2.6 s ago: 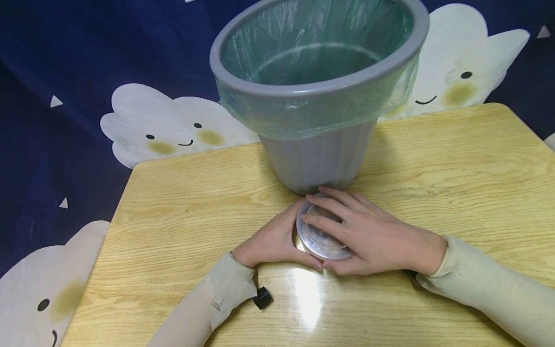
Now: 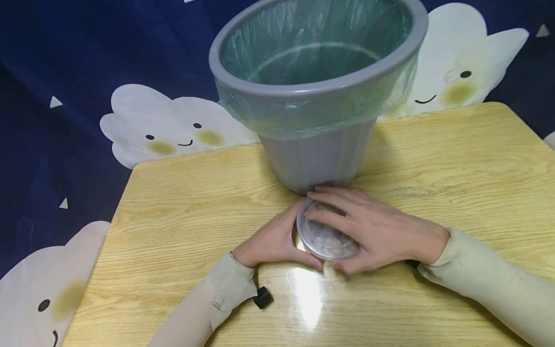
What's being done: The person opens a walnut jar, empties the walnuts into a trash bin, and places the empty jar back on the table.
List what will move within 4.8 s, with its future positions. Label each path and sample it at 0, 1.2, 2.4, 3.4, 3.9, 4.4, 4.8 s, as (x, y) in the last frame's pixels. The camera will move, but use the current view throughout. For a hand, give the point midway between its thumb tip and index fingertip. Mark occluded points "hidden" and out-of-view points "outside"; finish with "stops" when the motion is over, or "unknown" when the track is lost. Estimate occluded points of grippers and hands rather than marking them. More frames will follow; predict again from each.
clear round plastic jar lid: (330, 227) (330, 226) (330, 226) (332, 225) (335, 223) (339, 220) (344, 219)
right hand: (322, 240) (325, 239) (325, 238) (323, 235) (326, 239) (329, 239) (339, 236)

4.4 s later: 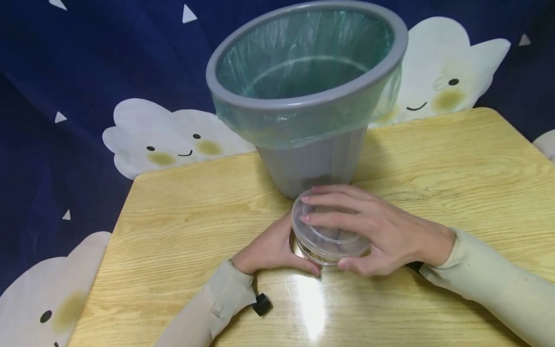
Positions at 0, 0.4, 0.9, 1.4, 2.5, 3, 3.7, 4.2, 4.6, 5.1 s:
clear round plastic jar lid: (331, 224) (336, 221) (343, 215) (348, 206) (363, 183) (369, 172) (379, 162) (386, 156) (392, 151) (398, 150)
right hand: (322, 242) (330, 238) (342, 218) (352, 201) (371, 167) (382, 148) (392, 138) (399, 134) (405, 129) (413, 127)

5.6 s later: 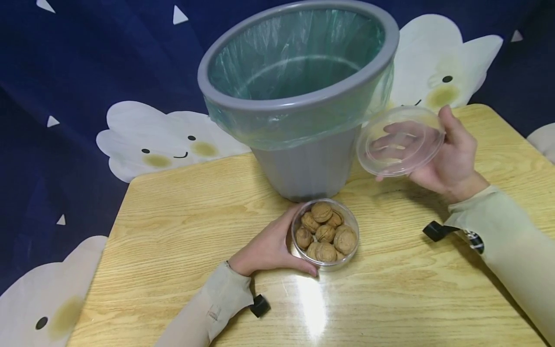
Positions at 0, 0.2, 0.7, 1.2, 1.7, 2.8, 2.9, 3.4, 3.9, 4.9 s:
clear round plastic jar lid: (401, 142) (401, 141) (403, 136) (404, 134) (406, 133) (401, 138) (401, 139) (401, 139) (402, 141) (398, 152)

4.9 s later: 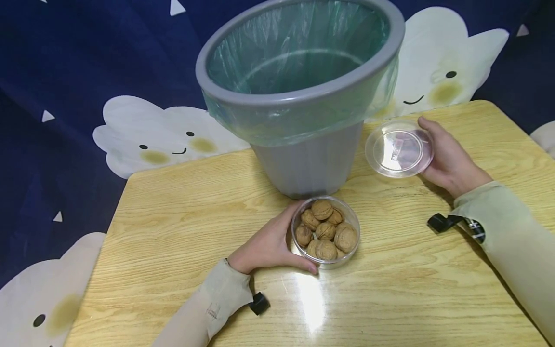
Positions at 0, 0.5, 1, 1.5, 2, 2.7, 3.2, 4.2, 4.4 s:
clear round plastic jar lid: (400, 149) (400, 150) (400, 151) (397, 152) (394, 154) (392, 156) (387, 160) stops
right hand: (412, 123) (413, 125) (410, 127) (408, 131) (409, 132) (401, 138) (399, 142) (404, 136) (405, 134)

